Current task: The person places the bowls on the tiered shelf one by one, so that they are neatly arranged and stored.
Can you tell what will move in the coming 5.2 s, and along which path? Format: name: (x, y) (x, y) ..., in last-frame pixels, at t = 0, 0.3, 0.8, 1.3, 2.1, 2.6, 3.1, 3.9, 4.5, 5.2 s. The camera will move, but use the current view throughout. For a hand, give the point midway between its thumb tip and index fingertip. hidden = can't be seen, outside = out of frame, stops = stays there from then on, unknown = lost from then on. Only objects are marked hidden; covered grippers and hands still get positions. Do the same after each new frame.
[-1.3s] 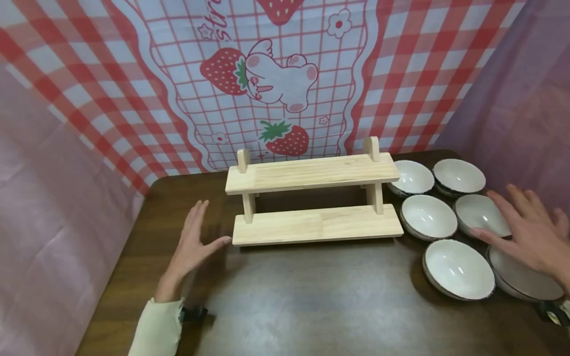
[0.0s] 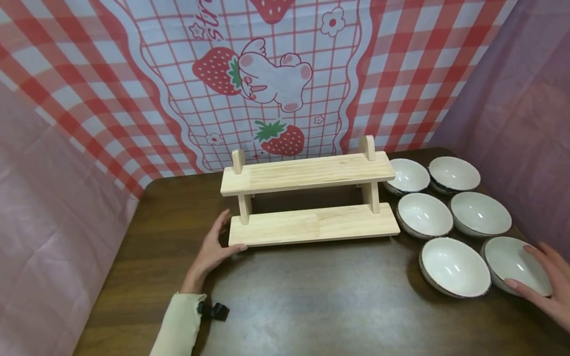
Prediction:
white ceramic bowl with dark rim: (517, 267) (518, 267) (519, 267) (520, 268) hidden hidden (516, 240) (479, 217) (450, 205) (411, 187)

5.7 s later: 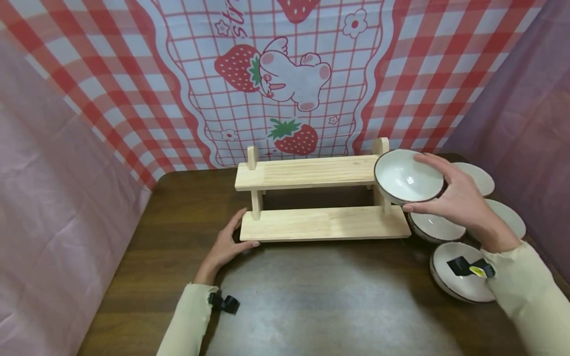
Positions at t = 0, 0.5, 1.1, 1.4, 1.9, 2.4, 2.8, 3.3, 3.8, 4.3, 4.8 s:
white ceramic bowl with dark rim: (409, 178) (388, 169) (363, 163) (348, 161) (329, 161) (317, 158) (306, 157) (292, 156) (277, 157) (271, 160) (267, 160)
right hand: (412, 181) (392, 172) (368, 166) (353, 165) (335, 162) (323, 159) (313, 158) (299, 157) (285, 159) (279, 161) (275, 162)

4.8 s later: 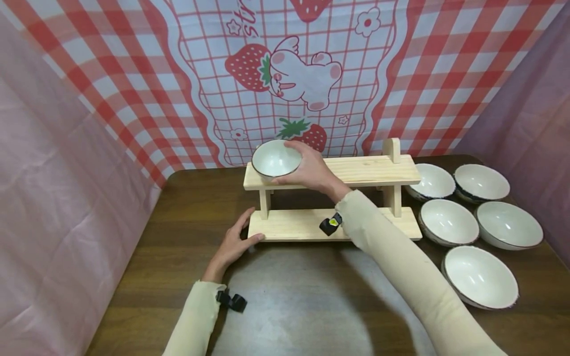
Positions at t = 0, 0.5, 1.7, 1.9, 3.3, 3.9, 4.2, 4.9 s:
right hand: (284, 162) (282, 162) (294, 156) (300, 156) (326, 168) (341, 178) (349, 183) (374, 198)

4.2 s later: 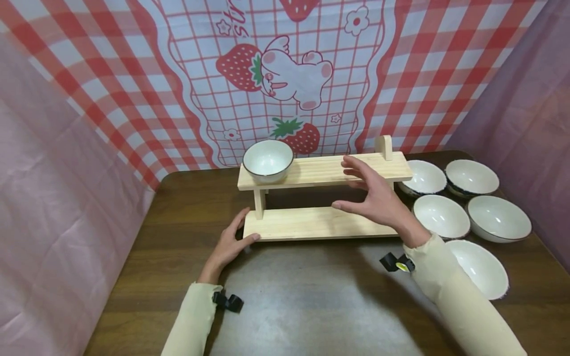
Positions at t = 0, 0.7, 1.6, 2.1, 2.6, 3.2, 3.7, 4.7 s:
right hand: (342, 180) (366, 195) (398, 209) (414, 218) (427, 226) (449, 239) (469, 248) (483, 267)

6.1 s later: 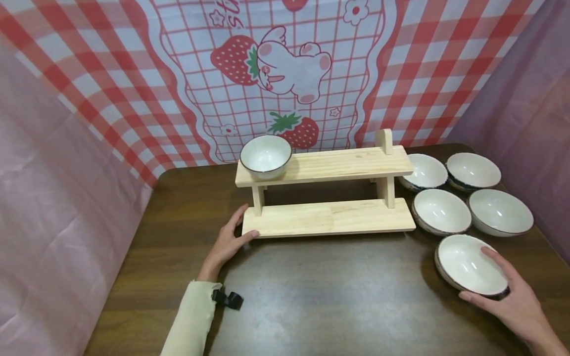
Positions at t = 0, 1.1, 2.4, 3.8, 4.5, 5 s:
white ceramic bowl with dark rim: (471, 266) (469, 266) (467, 250) (434, 205) (418, 186) (404, 175)
right hand: (477, 267) (475, 266) (473, 250) (437, 205) (423, 187) (409, 177)

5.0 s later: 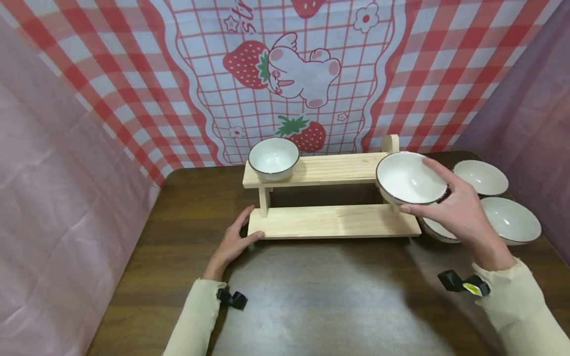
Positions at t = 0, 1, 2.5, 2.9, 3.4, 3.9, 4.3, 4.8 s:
white ceramic bowl with dark rim: (411, 180) (381, 161) (342, 153) (337, 155) (331, 156) stops
right hand: (415, 182) (385, 161) (349, 152) (343, 154) (337, 155) (335, 155) (334, 156) (340, 153)

